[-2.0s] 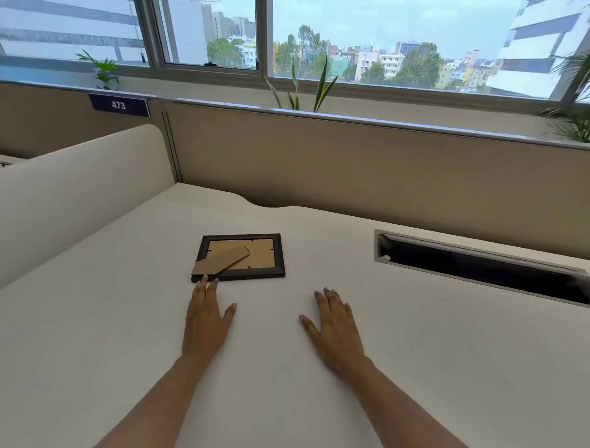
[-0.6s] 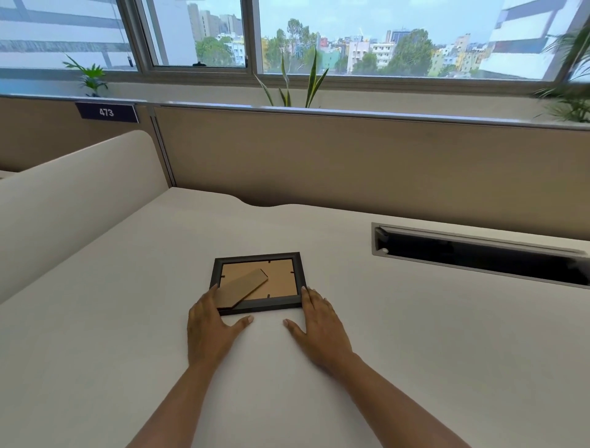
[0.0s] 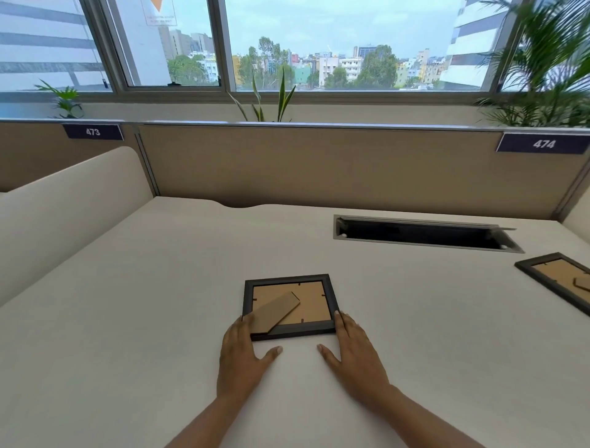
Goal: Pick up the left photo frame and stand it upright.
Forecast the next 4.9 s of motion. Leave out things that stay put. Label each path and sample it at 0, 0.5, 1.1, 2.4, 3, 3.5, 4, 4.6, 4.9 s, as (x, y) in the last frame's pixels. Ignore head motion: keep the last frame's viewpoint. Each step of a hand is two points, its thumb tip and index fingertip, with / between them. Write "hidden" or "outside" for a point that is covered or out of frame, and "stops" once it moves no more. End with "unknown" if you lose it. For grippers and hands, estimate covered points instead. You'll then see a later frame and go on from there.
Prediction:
brown photo frame with donut picture: (289, 306) (318, 330) (322, 316) (350, 263) (314, 269) (312, 263) (326, 258) (333, 274) (334, 275)
left hand: (280, 342)/(249, 309) (306, 359)/(273, 320) (311, 349)/(301, 309) (328, 289)/(319, 285) (351, 273)/(340, 261) (323, 284)/(326, 278) (328, 286)/(329, 286) (322, 316)/(325, 280) (323, 319)/(326, 282)
right hand: (328, 346)/(339, 306) (352, 371)/(372, 332) (367, 331)/(377, 323) (373, 287)/(368, 278) (338, 304)/(328, 278) (341, 289)/(350, 253) (349, 286)/(352, 250) (348, 314)/(349, 282) (347, 319)/(353, 281)

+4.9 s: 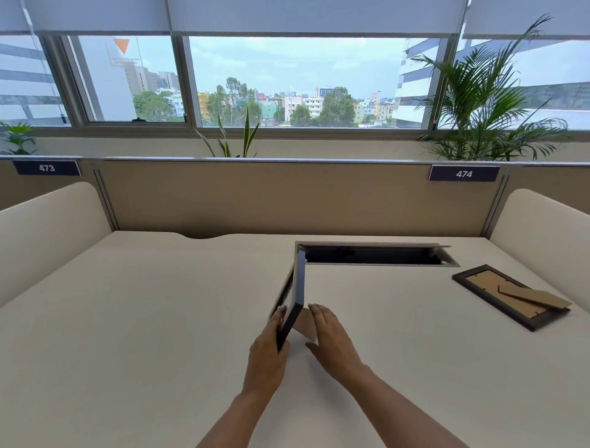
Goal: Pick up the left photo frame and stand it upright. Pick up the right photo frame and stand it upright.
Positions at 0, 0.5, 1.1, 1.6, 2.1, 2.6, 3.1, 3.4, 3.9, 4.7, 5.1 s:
brown photo frame with donut picture: (290, 297) (286, 289) (287, 291) (281, 287) stops
black photo frame with birthday picture: (510, 296) (510, 296) (510, 296) (510, 296) (510, 296) (510, 296) (507, 292) (492, 297) (445, 318) (370, 370) (361, 374)
left hand: (280, 340)/(282, 304) (305, 311)/(279, 292) (312, 353)/(291, 319) (311, 361)/(294, 327) (369, 367)/(348, 338) (410, 334)/(386, 309) (409, 328)/(388, 303) (407, 329)/(387, 305) (380, 356)/(360, 327) (318, 384)/(308, 358) (334, 382)/(317, 362)
right hand: (304, 339)/(309, 302) (283, 347)/(281, 333) (312, 316)/(310, 304) (306, 334)/(314, 326) (374, 342)/(373, 319) (461, 315)/(476, 304) (476, 304)/(494, 297) (464, 312)/(479, 301) (419, 346)/(423, 341) (324, 391)/(330, 371) (370, 373)/(388, 349)

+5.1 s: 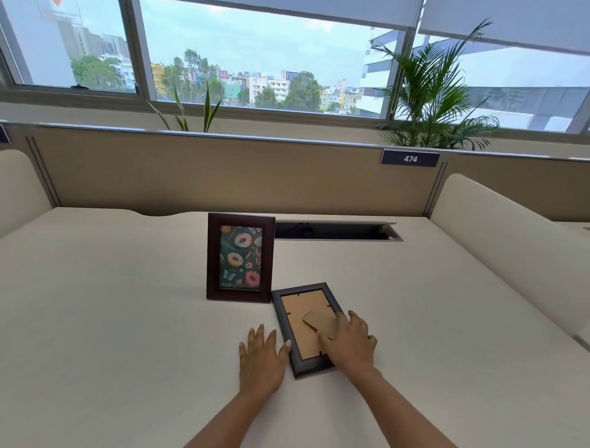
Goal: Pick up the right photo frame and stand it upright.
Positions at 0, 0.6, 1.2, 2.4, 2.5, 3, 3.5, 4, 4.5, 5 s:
black photo frame with birthday picture: (312, 328) (319, 322) (331, 299) (317, 270) (312, 267) (311, 274) (308, 269) (314, 274) stops
left hand: (287, 338)/(273, 323) (300, 317)/(301, 325) (327, 276)/(329, 270) (341, 278)/(321, 262) (343, 268)/(319, 253) (306, 276)/(299, 256) (299, 291)/(296, 265) (304, 306)/(302, 275) (301, 317)/(298, 283) (306, 301)/(300, 280)
right hand: (320, 328)/(337, 308) (321, 331)/(347, 315) (335, 281)/(329, 294) (329, 293)/(331, 278) (317, 297)/(320, 280) (312, 296)/(322, 278) (310, 307)/(321, 280) (311, 315)/(323, 288) (294, 331)/(299, 320) (288, 310)/(292, 295)

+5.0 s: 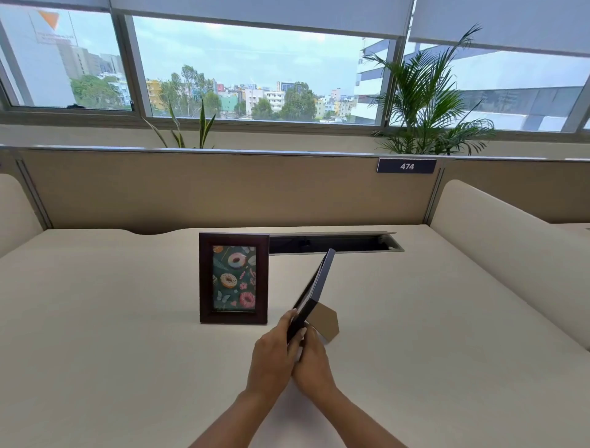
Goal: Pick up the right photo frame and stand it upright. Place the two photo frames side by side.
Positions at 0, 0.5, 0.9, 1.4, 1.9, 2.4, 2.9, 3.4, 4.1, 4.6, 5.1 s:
brown photo frame with donut picture: (234, 278) (234, 278) (234, 278) (234, 279) (235, 284) (232, 292) (233, 293) (188, 289) (44, 270) outside outside
black photo frame with birthday picture: (312, 297) (320, 292) (321, 291) (322, 290) (321, 290) (321, 290) (321, 290) (298, 283) (185, 259) (121, 236) (96, 226)
left hand: (303, 324)/(296, 301) (328, 331)/(310, 301) (250, 313)/(243, 303) (211, 302)/(192, 293) (210, 310)/(205, 303) (215, 327)/(210, 323) (219, 336)/(214, 324) (178, 338)/(168, 324) (39, 318)/(26, 311) outside outside
right hand: (285, 334)/(289, 317) (308, 327)/(301, 318) (331, 320)/(338, 309) (331, 330)/(338, 318) (331, 330)/(338, 316) (330, 330)/(336, 316) (333, 329)/(336, 316) (309, 318)/(313, 307) (197, 288)/(204, 279) (135, 260)/(140, 252) (113, 248)/(118, 240)

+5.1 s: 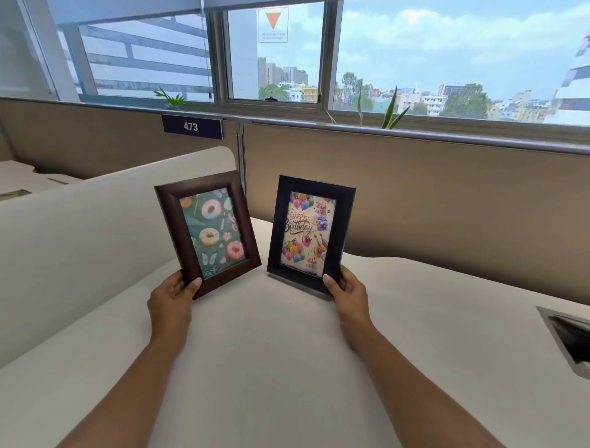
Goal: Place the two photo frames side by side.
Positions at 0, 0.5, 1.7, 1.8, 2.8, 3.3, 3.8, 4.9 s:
black photo frame with birthday picture: (309, 235) (305, 233) (306, 234) (305, 235) (296, 240) stops
left hand: (200, 280)/(190, 265) (202, 280)/(191, 265) (187, 280)/(176, 258) (185, 280)/(176, 258) (175, 281)/(167, 258) (178, 280)/(173, 258) (181, 277)/(178, 255) (174, 278)/(173, 255)

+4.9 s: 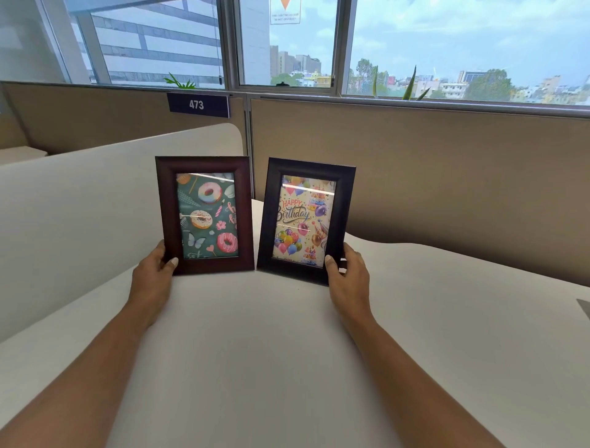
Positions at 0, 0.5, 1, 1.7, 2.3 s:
left hand: (175, 260)/(174, 235) (177, 260)/(174, 235) (193, 265)/(184, 239) stops
right hand: (328, 256)/(337, 241) (329, 256)/(335, 240) (328, 259)/(336, 244) (328, 260)/(336, 243) (314, 263)/(335, 245)

